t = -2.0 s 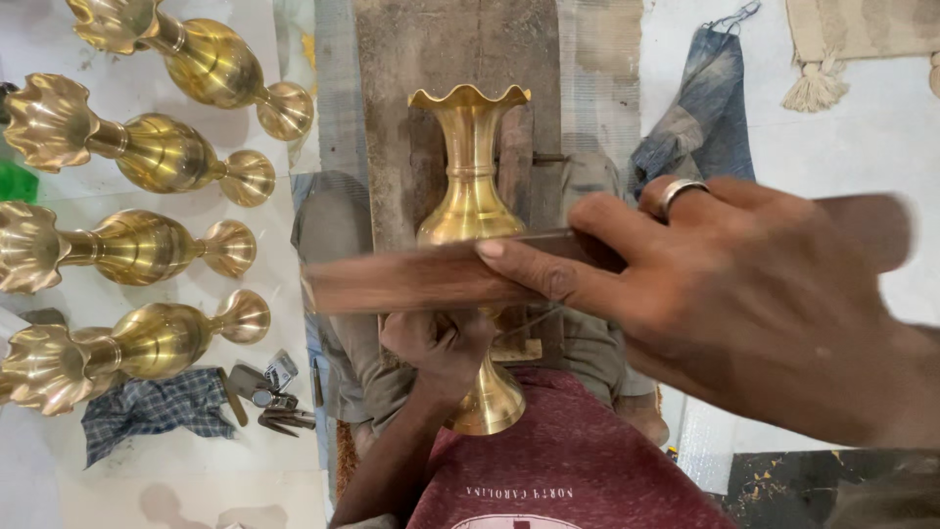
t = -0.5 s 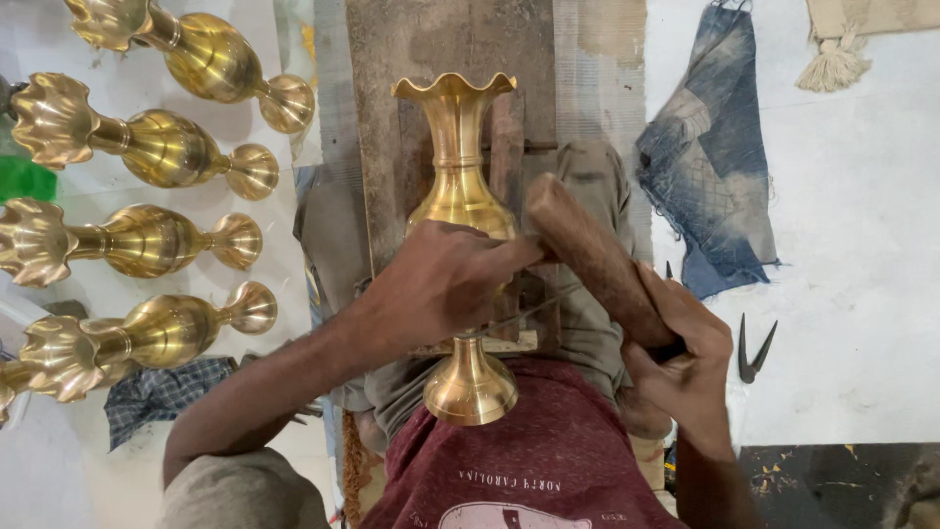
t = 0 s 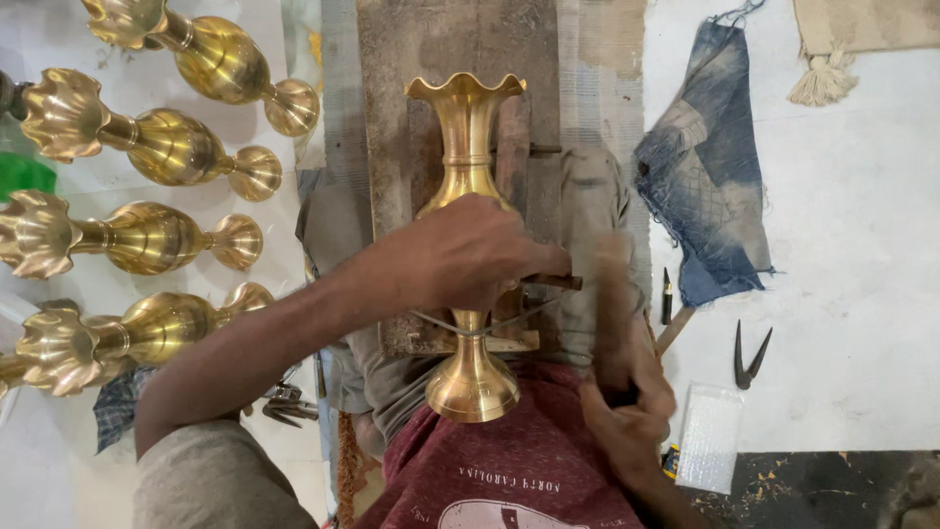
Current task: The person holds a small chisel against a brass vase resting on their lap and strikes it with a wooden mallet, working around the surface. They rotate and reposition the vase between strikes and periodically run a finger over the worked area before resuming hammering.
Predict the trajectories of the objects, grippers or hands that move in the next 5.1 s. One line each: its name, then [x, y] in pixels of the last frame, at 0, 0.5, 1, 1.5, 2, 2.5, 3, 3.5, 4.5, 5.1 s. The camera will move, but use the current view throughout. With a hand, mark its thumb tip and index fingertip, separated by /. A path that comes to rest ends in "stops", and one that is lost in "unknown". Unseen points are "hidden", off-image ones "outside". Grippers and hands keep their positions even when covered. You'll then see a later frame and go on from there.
wooden stick mallet: [614, 323] [594, 295] [648, 350] [634, 315] [529, 240] [464, 199] [484, 199] [568, 169] hidden hidden
small metal chisel: [549, 279] [523, 260] [521, 281] [506, 272] [451, 251] [424, 234] [398, 217] [372, 200] [515, 307] [498, 280]
left hand: [497, 262]/[545, 265] [466, 245]/[534, 237] [498, 262]/[541, 282] [465, 244]/[524, 262] [439, 267]/[460, 235] [404, 259]/[419, 247] [413, 264]/[407, 248] [388, 215]/[373, 181] [464, 315]/[465, 273] [465, 304]/[395, 204]
right hand: [601, 367]/[638, 316] [580, 359]/[603, 305] [594, 362]/[625, 339] [598, 361]/[625, 323] [607, 296]/[598, 207] [553, 237]/[449, 177] [493, 245]/[366, 181] [544, 243]/[560, 184] [501, 315]/[501, 293] [489, 275]/[494, 258]

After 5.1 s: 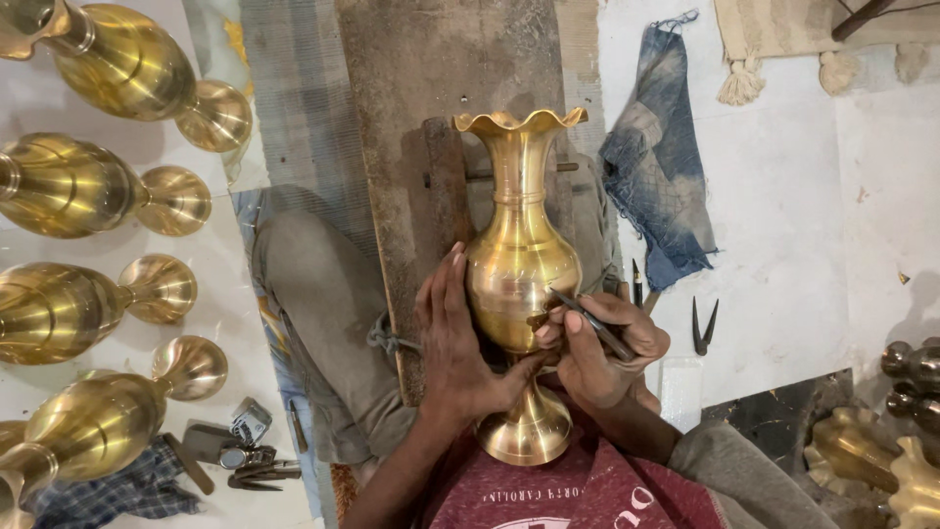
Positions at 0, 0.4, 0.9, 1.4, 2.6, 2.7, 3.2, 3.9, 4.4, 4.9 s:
small metal chisel: [592, 323] [608, 354] [587, 335] [590, 345] [567, 341] [563, 342] [573, 347] [577, 347] [578, 350] [583, 351]
right hand: [576, 318]/[583, 299] [585, 337]/[595, 330] [573, 306]/[581, 309] [580, 311]/[547, 325] [527, 316]/[554, 328] [531, 307]/[559, 323] [535, 334]/[550, 332] [537, 334]/[561, 335] stops

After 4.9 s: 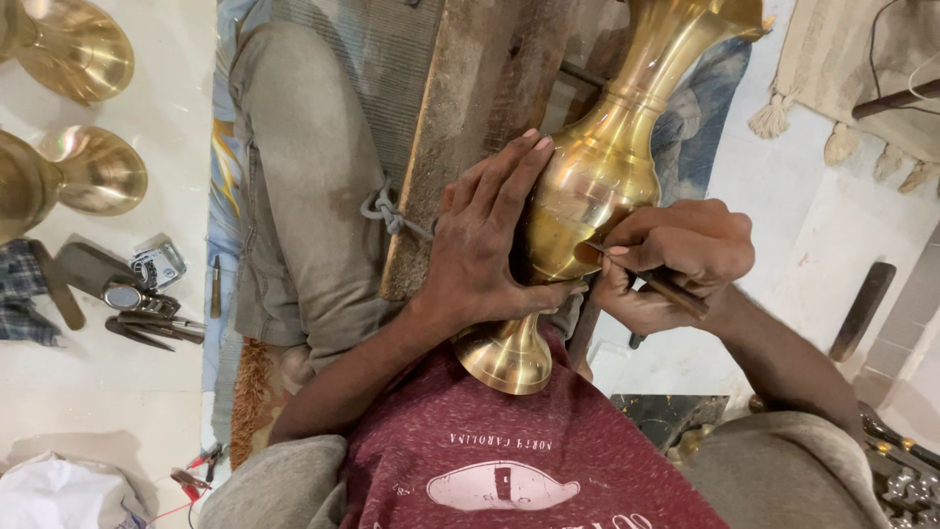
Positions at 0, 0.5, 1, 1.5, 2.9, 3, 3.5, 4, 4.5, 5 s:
small metal chisel: [649, 279] [651, 283] [655, 285] [670, 286] [712, 231] [710, 231] [714, 242] [699, 263] [685, 278] [672, 282]
left hand: [565, 291]/[540, 147] [567, 292]/[540, 147] [571, 294]/[542, 144] [578, 296]/[546, 148] [581, 281]/[575, 160] stops
right hand: [601, 252]/[633, 260] [600, 267]/[624, 269] [604, 261]/[629, 267] [616, 279]/[652, 282] [670, 248]/[702, 234] [669, 244]/[709, 230] [664, 234]/[705, 237] [658, 245]/[690, 251] [647, 253]/[673, 257] [639, 247]/[661, 261]

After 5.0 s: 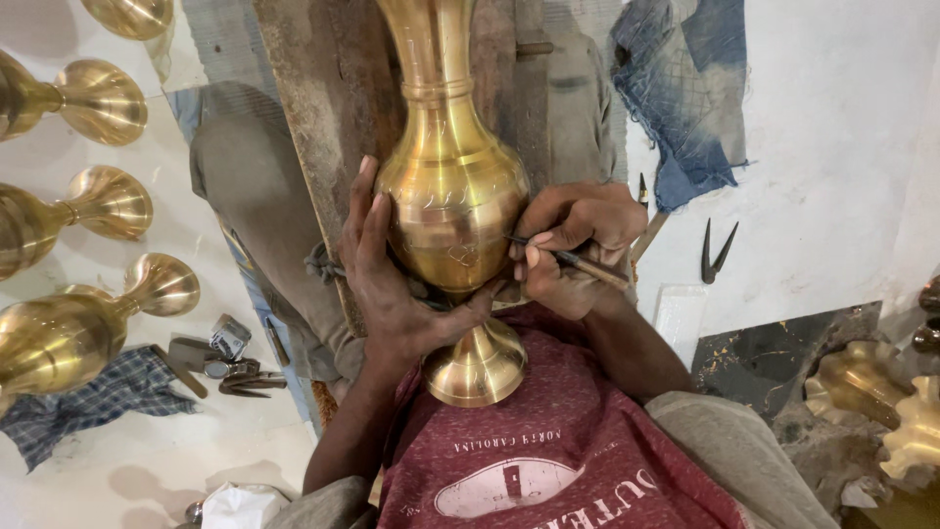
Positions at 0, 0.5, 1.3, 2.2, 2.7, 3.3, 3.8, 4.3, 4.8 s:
brass vase with fluted rim: [452, 191] [453, 191] [452, 194] [450, 196] [452, 199] [457, 206] [475, 210] stops
small metal chisel: [573, 260] [562, 281] [546, 301] [516, 331] [571, 233] [607, 243] [606, 223] [612, 221] [622, 224]
left hand: [496, 282]/[378, 195] [501, 287]/[378, 195] [503, 287]/[378, 200] [493, 281]/[373, 195] [498, 281]/[376, 201] [512, 296]/[385, 216] [506, 281]/[402, 219] stops
right hand: [521, 233]/[553, 239] [519, 251]/[538, 259] [518, 280]/[529, 272] [490, 308]/[503, 302] [581, 250]/[585, 239] [573, 258]/[559, 252] [579, 243]/[586, 236] [577, 241]/[587, 235] [566, 242]/[615, 222]

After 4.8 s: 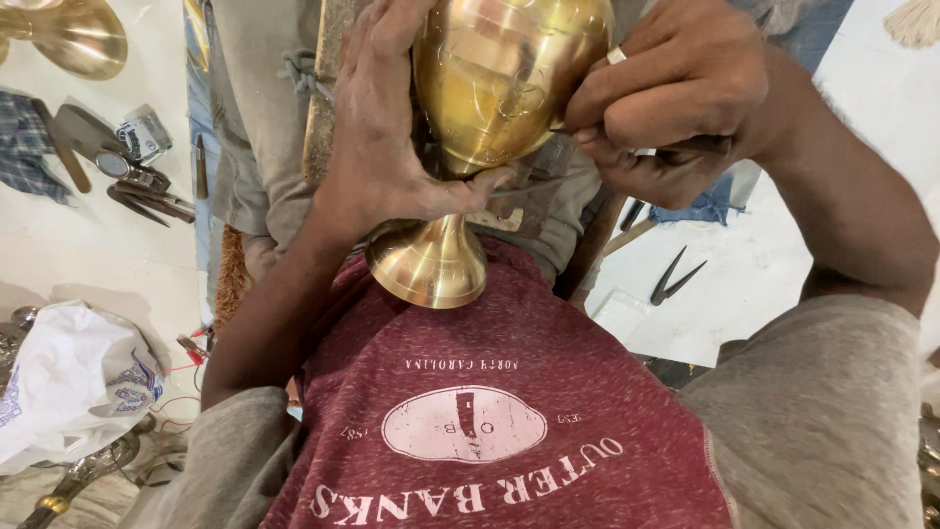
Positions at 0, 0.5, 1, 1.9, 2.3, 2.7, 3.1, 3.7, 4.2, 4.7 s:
brass vase with fluted rim: [507, 62] [506, 63] [512, 48] outside outside outside outside outside [512, 2] outside
small metal chisel: [661, 141] [667, 145] [642, 158] [592, 183] [587, 199] [587, 202] [561, 230] [517, 209] [529, 234] [512, 265]
left hand: [490, 170]/[422, 8] [492, 170]/outside [502, 171]/outside [543, 159]/outside [537, 154]/outside [541, 160]/outside [537, 157]/outside [527, 154]/outside [517, 165]/outside [520, 201]/[501, 112]
right hand: [588, 138]/[654, 136] [591, 138]/[649, 141] [606, 130]/[636, 140] [583, 138]/[601, 150] [579, 157]/[593, 160] [572, 160]/[582, 168] [546, 172]/[547, 195] [503, 114]/[515, 129] [513, 183]/[504, 167] [460, 205]/[484, 190]

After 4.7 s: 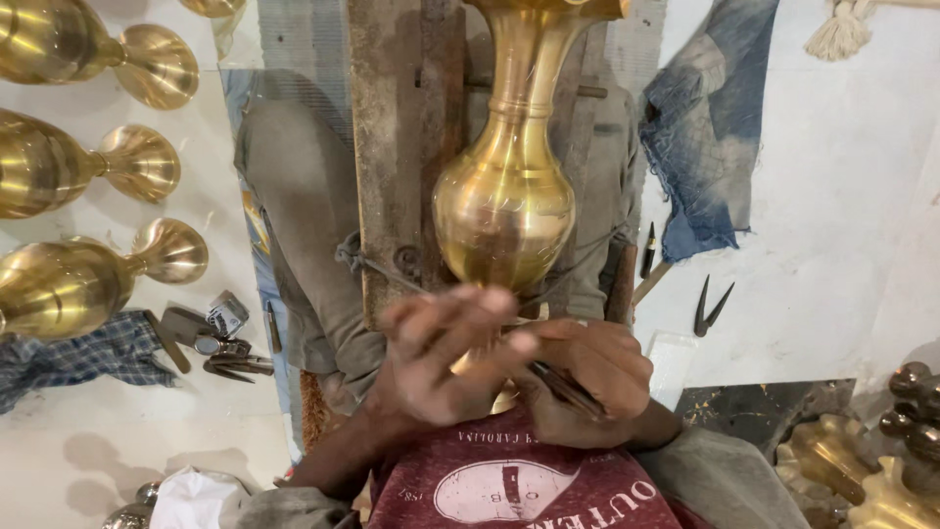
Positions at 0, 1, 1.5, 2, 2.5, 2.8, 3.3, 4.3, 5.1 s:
wooden stick mallet: [621, 294] [633, 317] [687, 278] [715, 256] [729, 302] [654, 328] [680, 335] [699, 173] [685, 173]
small metal chisel: [561, 386] [621, 159] [634, 181] [627, 210] [627, 238] [625, 258] [625, 256] [574, 189] [573, 166]
left hand: [552, 339]/[531, 321] [586, 191]/[655, 138] [578, 205]/[660, 156] [550, 195]/[635, 184] [570, 204]/[639, 217] [579, 219]/[627, 239] [578, 219]/[644, 238] [516, 237]/[562, 169] [543, 212]/[571, 125]
right hand: [513, 352]/[528, 341] [604, 374]/[618, 348] [614, 310]/[624, 301] [646, 317]/[655, 306] [616, 323]/[630, 323] [594, 325]/[612, 323] [612, 325]/[636, 324] [756, 262]/[749, 223] [628, 243]/[643, 217]

